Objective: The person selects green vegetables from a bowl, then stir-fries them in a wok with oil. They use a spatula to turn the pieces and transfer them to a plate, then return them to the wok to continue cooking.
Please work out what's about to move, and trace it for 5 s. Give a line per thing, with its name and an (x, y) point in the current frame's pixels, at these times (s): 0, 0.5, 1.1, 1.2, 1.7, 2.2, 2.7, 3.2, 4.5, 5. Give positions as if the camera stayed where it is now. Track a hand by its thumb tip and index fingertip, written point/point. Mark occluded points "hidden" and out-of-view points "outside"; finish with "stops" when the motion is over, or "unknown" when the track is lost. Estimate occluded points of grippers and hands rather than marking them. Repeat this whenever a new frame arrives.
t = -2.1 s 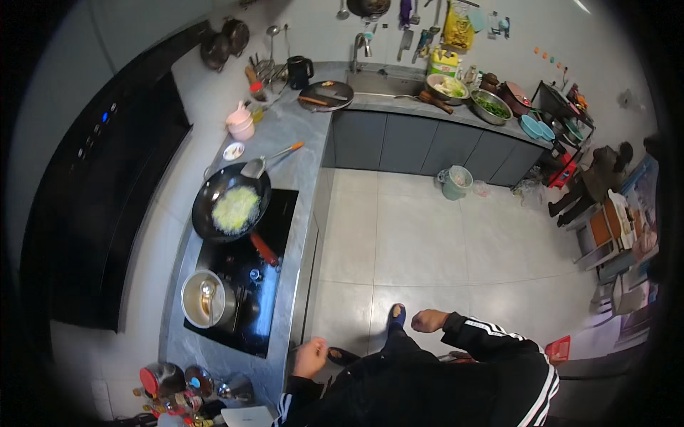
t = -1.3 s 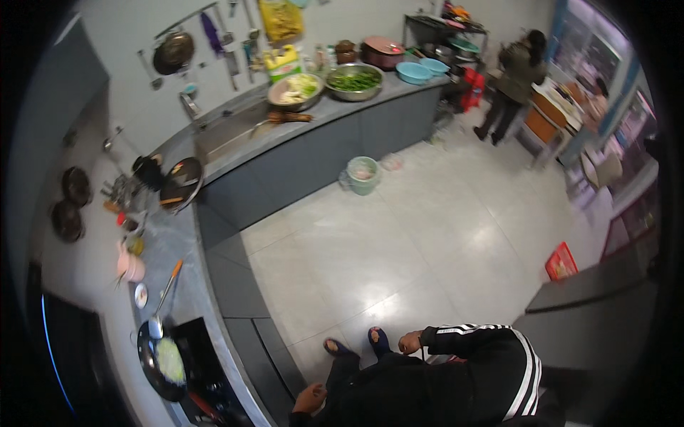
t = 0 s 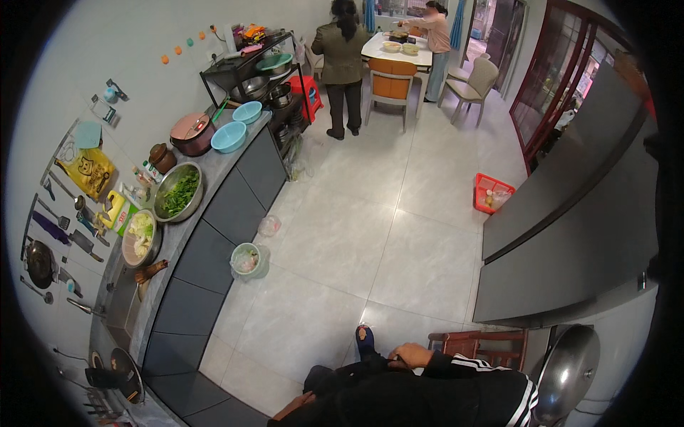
bunch of leafy greens: (180, 193) (180, 193) (180, 193) (180, 193) (180, 193) (180, 193) (180, 193) (180, 193) (208, 211) (203, 208)
left hand: (317, 396)/(315, 398) (302, 411)/(308, 405) outside outside outside outside outside (232, 376)/(235, 376) (185, 207)/(192, 194) (186, 195)/(186, 186)
right hand: (390, 364)/(391, 361) (410, 354)/(408, 355) (423, 356)/(422, 357) (423, 358)/(422, 358) (420, 369)/(419, 368) (417, 369)/(416, 370) (381, 352)/(381, 354) (324, 315)/(329, 316) (242, 272)/(246, 272) (234, 243)/(237, 243)

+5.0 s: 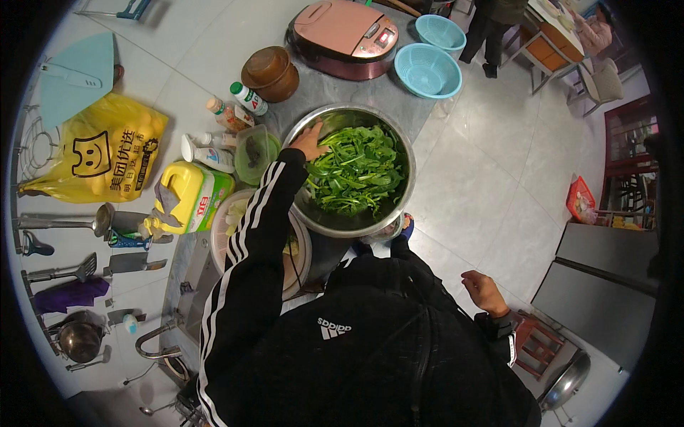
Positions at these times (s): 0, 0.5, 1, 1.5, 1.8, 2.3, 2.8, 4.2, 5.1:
bunch of leafy greens: (355, 170) (354, 170) (357, 171) (356, 168) (357, 167) (357, 156) (356, 168) stops
left hand: (327, 148)/(321, 129) (315, 176)/(310, 170) (352, 153)/(356, 158) (318, 175)/(323, 166) (319, 162)/(320, 155) (326, 136)/(331, 133) (321, 160)/(324, 138) (326, 172)/(326, 139) (321, 171)/(321, 143)
right hand: (466, 282)/(464, 278) (464, 277)/(462, 272) (460, 269)/(458, 264) (462, 274)/(460, 270) (462, 273)/(459, 269) (459, 272)/(457, 268) (457, 271)/(455, 267) (453, 277)/(450, 272) (449, 278)/(446, 273)

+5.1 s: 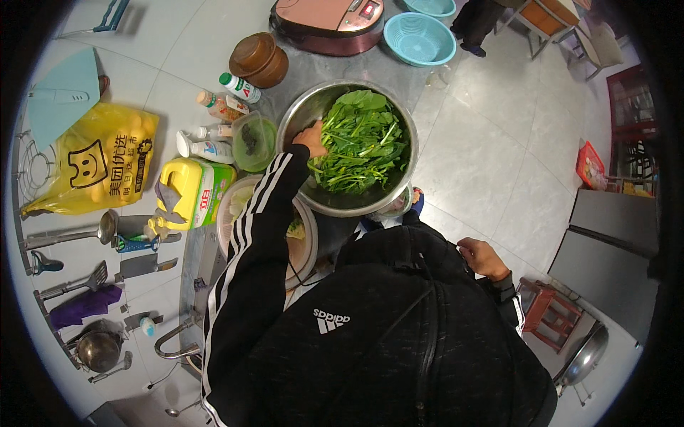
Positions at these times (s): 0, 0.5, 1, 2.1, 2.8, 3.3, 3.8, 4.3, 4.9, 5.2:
bunch of leafy greens: (358, 142) (366, 147) (369, 160) (364, 151) (353, 137) (359, 165) stops
left hand: (321, 151)/(318, 123) (342, 155)/(340, 142) (357, 161)/(354, 145) (356, 162)/(354, 144) (356, 186)/(341, 142) (310, 264)/(295, 252) (398, 334)/(381, 339) (440, 392)/(433, 404) (448, 401)/(442, 403) (455, 387)/(449, 387)
right hand: (463, 250)/(459, 245) (434, 201)/(429, 196) (330, 133)/(328, 133) (327, 127)/(320, 126) (344, 97)/(314, 80) (366, 141)/(351, 131) (390, 158)/(379, 152) (371, 365)/(361, 364) (418, 418)/(420, 416) (402, 404)/(407, 401)

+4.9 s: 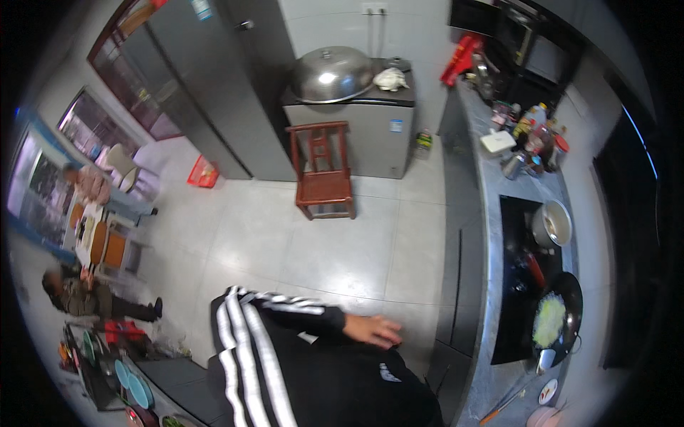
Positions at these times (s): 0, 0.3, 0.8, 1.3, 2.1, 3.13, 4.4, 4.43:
gray dish drawer: (455, 275) (455, 275) (455, 275) (455, 275) hidden hidden (423, 286) (421, 285)
left hand: (381, 347)/(399, 342) (364, 339)/(379, 334) (418, 264)/(428, 271) (436, 274)/(438, 283) (424, 279)/(425, 278) (443, 278)/(434, 280) (426, 300)/(422, 304) (423, 300)/(419, 303)
right hand: (439, 357)/(444, 347) (411, 392)/(411, 381) outside (173, 376)/(160, 391) (471, 408)/(484, 408) (422, 387)/(426, 385) (437, 335)/(434, 341) (433, 335)/(427, 340)

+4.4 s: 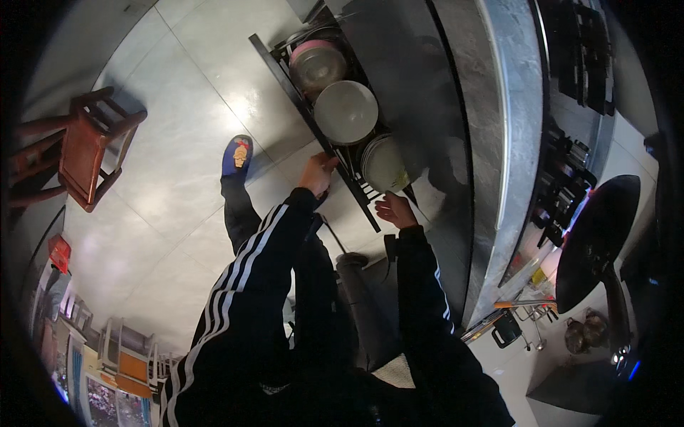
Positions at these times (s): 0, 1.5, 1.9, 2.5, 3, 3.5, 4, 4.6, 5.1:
metal spatula with orange handle: (537, 282) (537, 282) (537, 282) (532, 279) (524, 262) (566, 395) hidden (616, 365) (607, 317)
white plate with yellow-green motif: (385, 163) (440, 343) (473, 299) (502, 314) stops
pale green vegetable chunks: (588, 226) (588, 226) (588, 226) (588, 226) (588, 226) (588, 226) (588, 226) (594, 222) (583, 189)
left hand: (338, 159)/(334, 162) (160, 144)/(156, 142) (388, 275)/(382, 248) (368, 302)/(357, 264) (360, 320)/(350, 273) (645, 239)/(607, 191) (574, 320)/(569, 264) (579, 301)/(591, 244) (590, 293)/(601, 233)
right hand: (386, 191)/(380, 194) (410, 344)/(409, 333) (447, 302)/(444, 292) (485, 293)/(496, 287) (481, 281)/(488, 276) (494, 399)/(490, 398) (570, 386)/(564, 375) (548, 358)/(550, 345) (536, 319)/(540, 308)

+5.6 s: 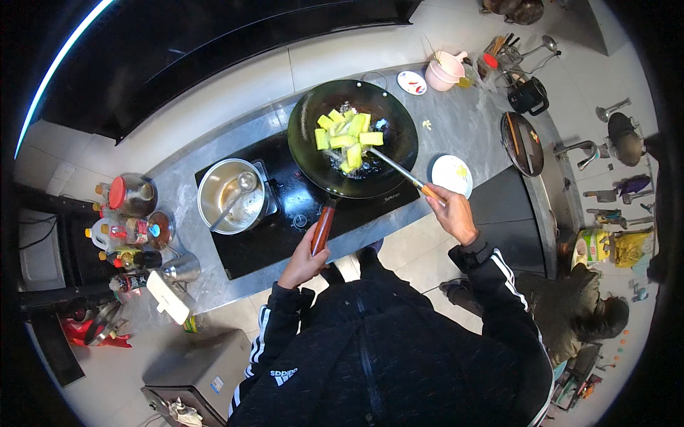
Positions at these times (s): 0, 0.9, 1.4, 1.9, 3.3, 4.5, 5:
metal spatula with orange handle: (389, 162) (380, 149) (432, 143) (390, 151) (431, 153) (365, 121) (381, 114)
pale green vegetable chunks: (346, 136) (348, 147) (351, 142) (338, 134) (352, 150) stops
left hand: (329, 254)/(321, 222) (334, 250)/(321, 221) (332, 253)/(319, 227) (320, 256)/(314, 226) (327, 252)/(312, 224) (319, 247)/(292, 222) (410, 182)/(410, 179)
right hand: (429, 199)/(430, 185) (444, 187)/(435, 171) (469, 140)/(468, 132) (430, 173)/(428, 162) (477, 130)/(477, 125) (420, 122)/(412, 115) (442, 133)/(432, 119)

